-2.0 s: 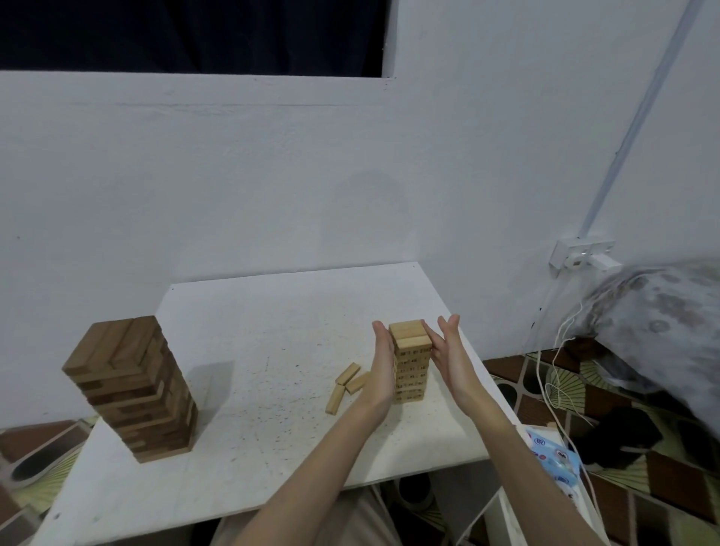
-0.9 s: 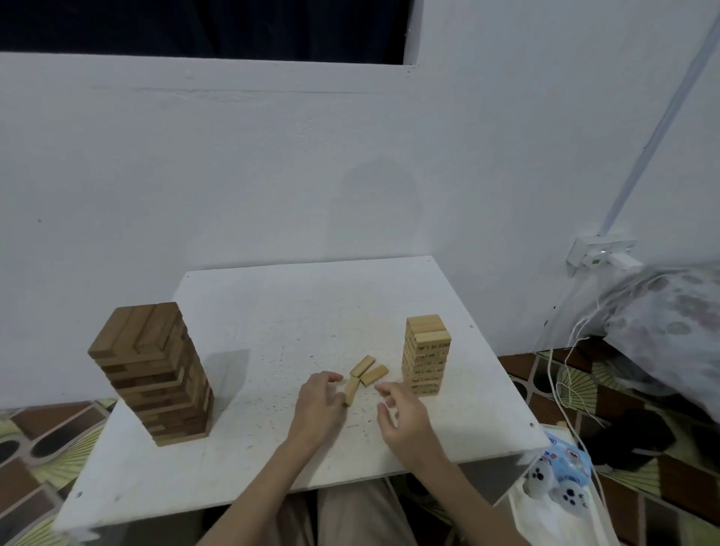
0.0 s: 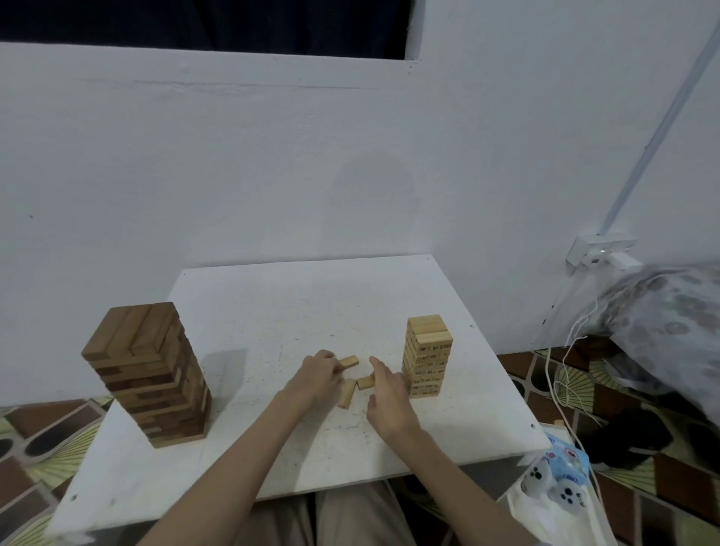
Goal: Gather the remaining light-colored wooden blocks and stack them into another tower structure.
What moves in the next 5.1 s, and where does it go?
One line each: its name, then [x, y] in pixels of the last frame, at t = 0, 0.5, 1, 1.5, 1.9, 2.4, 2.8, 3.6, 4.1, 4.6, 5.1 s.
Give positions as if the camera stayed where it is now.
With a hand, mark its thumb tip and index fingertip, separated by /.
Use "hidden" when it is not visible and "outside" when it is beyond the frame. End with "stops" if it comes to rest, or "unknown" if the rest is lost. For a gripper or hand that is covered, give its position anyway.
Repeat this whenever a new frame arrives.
light wooden block: [347, 362] [339, 383] [339, 387] [327, 393] [310, 398] [309, 397] [311, 396] [365, 324] [420, 319] [419, 321] [420, 324]
light wooden block: [347, 393] [347, 392] [349, 390] [338, 391] [321, 395] [320, 396] [320, 395] [376, 324] [429, 319] stops
light wooden block: [367, 382] [366, 394] [361, 393] [347, 389] [331, 393] [330, 393] [330, 393] [388, 322] [440, 318] [439, 321] [441, 324]
left hand: [344, 374]/[341, 372] [356, 409]/[342, 370] [340, 410]/[337, 359] [328, 409]/[329, 364] [313, 418]/[309, 365] [326, 418]/[310, 361] [329, 417]/[314, 361] [388, 343]/[366, 281] [444, 336]/[420, 278] [449, 337]/[417, 281] [404, 279]/[418, 307]
right hand: [376, 394]/[373, 350] [382, 401]/[368, 360] [354, 414]/[361, 355] [341, 406]/[342, 351] [325, 413]/[324, 354] [328, 414]/[330, 353] [327, 411]/[329, 350] [391, 339]/[387, 277] [444, 336]/[443, 279] [442, 337]/[445, 280] [486, 302]/[458, 299]

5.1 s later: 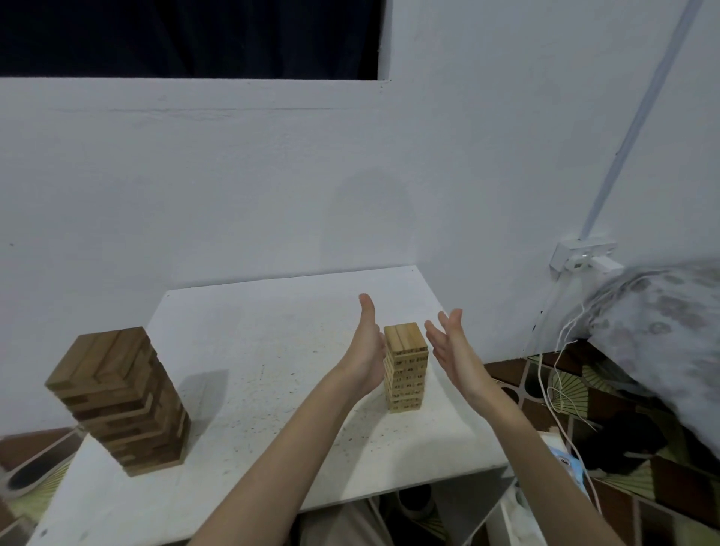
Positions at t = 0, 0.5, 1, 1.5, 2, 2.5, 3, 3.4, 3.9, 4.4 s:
left hand: [373, 294]/[392, 321] [409, 332]/[370, 299] [411, 364]/[393, 302] [419, 358]/[395, 301] [358, 326]/[368, 355] [368, 364]/[400, 375] [357, 369]/[393, 390] [387, 379]/[363, 325] [410, 376]/[380, 322] [409, 373]/[377, 321]
right hand: [454, 313]/[433, 310] [416, 346]/[433, 285] [414, 362]/[396, 290] [406, 359]/[391, 293] [447, 332]/[433, 334] [446, 368]/[405, 367] [443, 372]/[402, 374] [445, 376]/[447, 326] [415, 376]/[419, 315] [415, 375]/[415, 319]

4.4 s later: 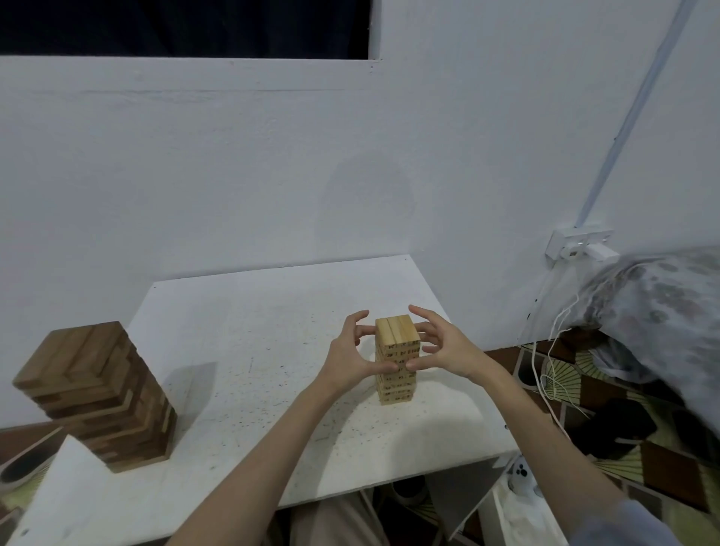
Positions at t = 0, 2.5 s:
left hand: [399, 365]/[367, 312] [367, 323]/[390, 308]
right hand: [405, 368]/[406, 310] [444, 332]/[422, 308]

